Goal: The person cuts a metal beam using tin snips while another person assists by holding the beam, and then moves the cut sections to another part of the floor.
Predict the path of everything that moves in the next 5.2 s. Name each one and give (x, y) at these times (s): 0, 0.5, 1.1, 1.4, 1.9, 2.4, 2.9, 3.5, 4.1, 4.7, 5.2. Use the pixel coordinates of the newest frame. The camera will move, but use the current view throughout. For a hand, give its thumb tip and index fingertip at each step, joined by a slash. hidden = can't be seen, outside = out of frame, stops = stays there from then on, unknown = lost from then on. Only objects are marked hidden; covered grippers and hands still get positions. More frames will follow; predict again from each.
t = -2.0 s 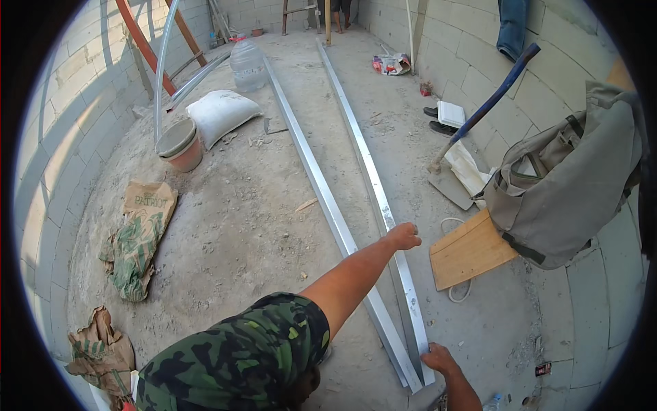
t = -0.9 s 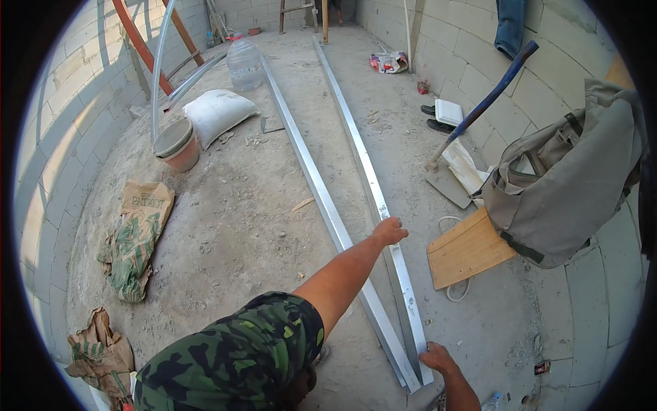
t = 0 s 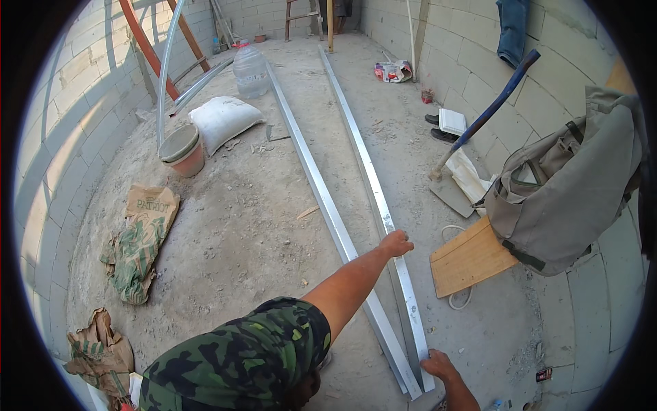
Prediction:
long bent silver metal beam: (418, 329) (417, 328) (417, 327) (417, 327) (417, 327) (417, 328) (417, 328) (418, 330) (419, 341) (414, 359) (411, 353)
left hand: (412, 248)/(405, 241) (410, 246)/(404, 243) (410, 246)/(405, 242) (410, 246)/(405, 242) (411, 247)/(405, 243) (413, 247)/(406, 245) (412, 246)/(406, 244) (414, 247)/(409, 245) (395, 242)/(384, 249) (401, 246)/(381, 249) (396, 251)/(383, 252)
right hand: (423, 361)/(429, 356) (423, 361)/(429, 355) (422, 362)/(428, 356) (421, 362)/(429, 356) (422, 362)/(429, 355) (422, 363)/(429, 356) (424, 362)/(428, 357) (425, 362)/(430, 356) (418, 360)/(426, 352) (412, 364)/(417, 360) (412, 365)/(414, 364)

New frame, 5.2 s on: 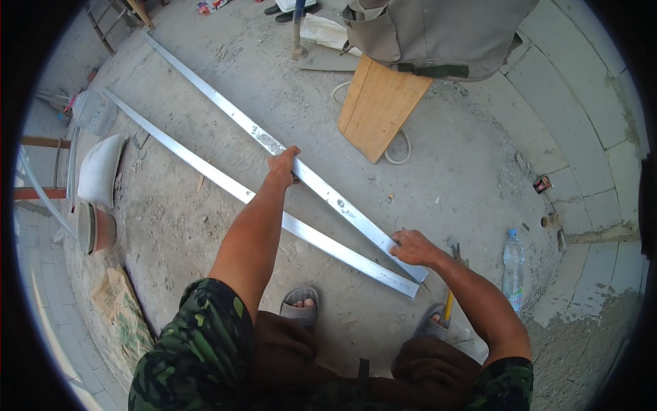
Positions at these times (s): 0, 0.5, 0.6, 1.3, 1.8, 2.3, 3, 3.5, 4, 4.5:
long bent silver metal beam: (382, 239) (371, 231) (373, 229) (371, 226) (368, 224) (370, 224) (353, 205) (332, 204) stops
left hand: (298, 149)/(289, 157) (301, 150)/(286, 155) (305, 149)/(291, 154) (304, 148)/(291, 153) (305, 148)/(292, 155) (305, 140)/(293, 148) (307, 101)/(280, 98) outside outside unknown
right hand: (394, 250)/(396, 246) (394, 250)/(402, 244) (397, 249)/(404, 244) (395, 249)/(403, 241) (395, 249)/(402, 240) (398, 246)/(405, 237) (374, 220)/(377, 211) (375, 166)/(376, 154) (431, 201)/(432, 191) (435, 208)/(433, 198)

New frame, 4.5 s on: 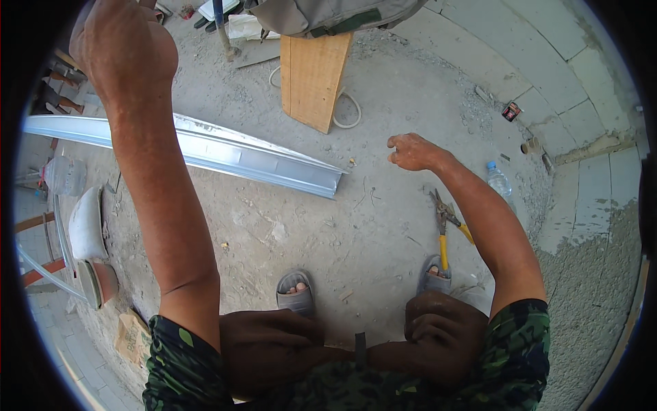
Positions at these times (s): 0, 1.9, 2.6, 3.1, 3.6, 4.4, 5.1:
long bent silver metal beam: (293, 170) (293, 170) (293, 170) (293, 170) (293, 170) (313, 201) (312, 210)
yellow-handled tin snips: (447, 220) (447, 220) (448, 217) (448, 220) (444, 216) (448, 207) (452, 198)
right hand: (398, 156)/(395, 147) (342, 163)/(353, 141) (454, 218)/(460, 207) (469, 237)/(470, 230) (465, 231)/(471, 231) (476, 226)/(483, 234) (484, 203)/(489, 197)

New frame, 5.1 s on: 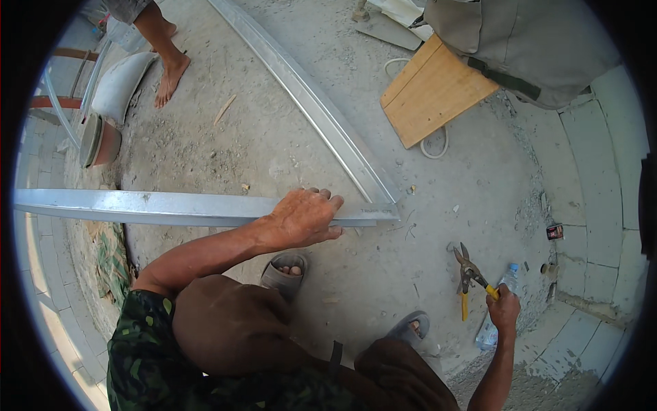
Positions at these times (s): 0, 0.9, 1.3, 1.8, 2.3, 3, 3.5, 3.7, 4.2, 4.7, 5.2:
long bent silver metal beam: (359, 214) (323, 210) (281, 176) (270, 161) (218, 123) (246, 142) stops
yellow-handled tin snips: (472, 277) (425, 185) (435, 198) (418, 201) (306, 163) (264, 38) (220, 39) (198, 55) (201, 63) (211, 37) (213, 71)
left hand: (339, 231)/(334, 205) (366, 261)/(381, 240) (332, 207)/(357, 188) (255, 139)/(253, 138) (252, 138)/(254, 128) (255, 130)/(251, 78) (268, 149)/(277, 106) (283, 132)/(273, 85) (276, 149)/(154, 152) (327, 119)/(309, 139) (314, 125)/(330, 136)
right hand: (492, 298)/(499, 296) (461, 198)/(459, 195) (462, 210)/(462, 205) (458, 219)/(464, 211) (405, 193)/(410, 185) (355, 111)/(352, 110) (325, 94)/(320, 98) (318, 88)/(314, 94) (314, 87)/(309, 88) (308, 100)/(309, 89) (305, 112)/(303, 103)

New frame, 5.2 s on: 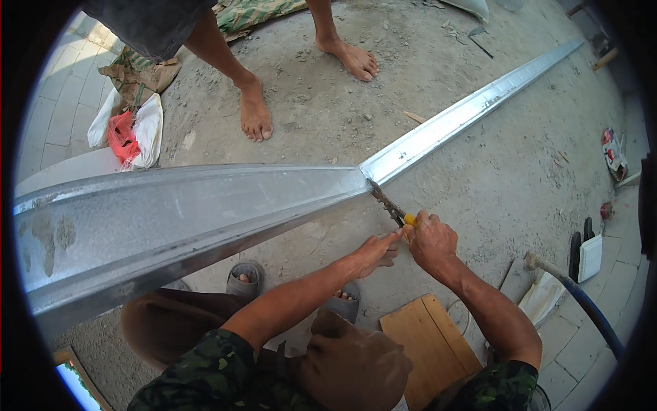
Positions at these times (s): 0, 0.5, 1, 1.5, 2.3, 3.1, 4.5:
left hand: (400, 232)/(397, 239) (390, 221)/(416, 229) (406, 230)/(414, 235) (406, 233)/(412, 238) (422, 234)/(421, 239) (418, 222)/(419, 234) (421, 226)/(424, 230)
right hand: (409, 228)/(422, 224) (405, 237)/(414, 234) (406, 246)/(415, 243) (404, 259)/(419, 240) (407, 261)/(418, 241) (407, 260)/(412, 238) (415, 254)/(416, 239)

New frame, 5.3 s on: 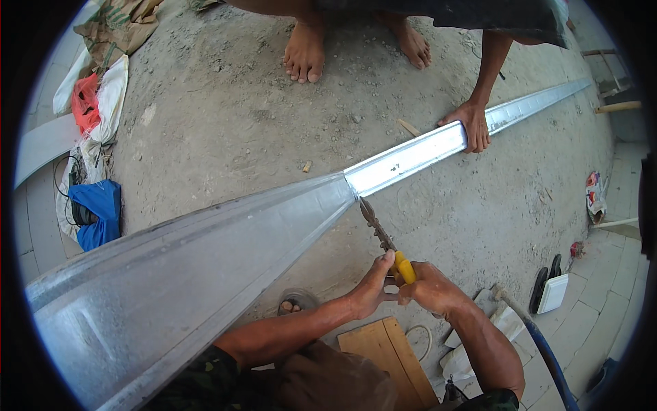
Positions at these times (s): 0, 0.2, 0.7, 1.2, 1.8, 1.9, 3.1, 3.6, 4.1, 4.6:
yellow-handled tin snips: (385, 239) (387, 238) (382, 207) (389, 228) (391, 225) (390, 224) (415, 170) (400, 156) (392, 155) (399, 159)
left hand: (389, 251)/(403, 264) (391, 248)/(405, 260) (387, 218)/(412, 228) (397, 242)/(419, 250) (403, 242)/(417, 243) (402, 241)/(415, 241) (432, 190)/(432, 192) (429, 185)/(429, 182) (419, 187)/(419, 184) (429, 191)/(431, 187)
right hand: (402, 294)/(400, 285) (406, 291)/(401, 280) (410, 262)/(410, 259) (419, 279)/(421, 278) (422, 275)/(425, 267) (422, 274)/(425, 266) (448, 174)/(449, 168) (429, 169)/(428, 168) (418, 161)/(417, 159) (427, 147)/(426, 146)

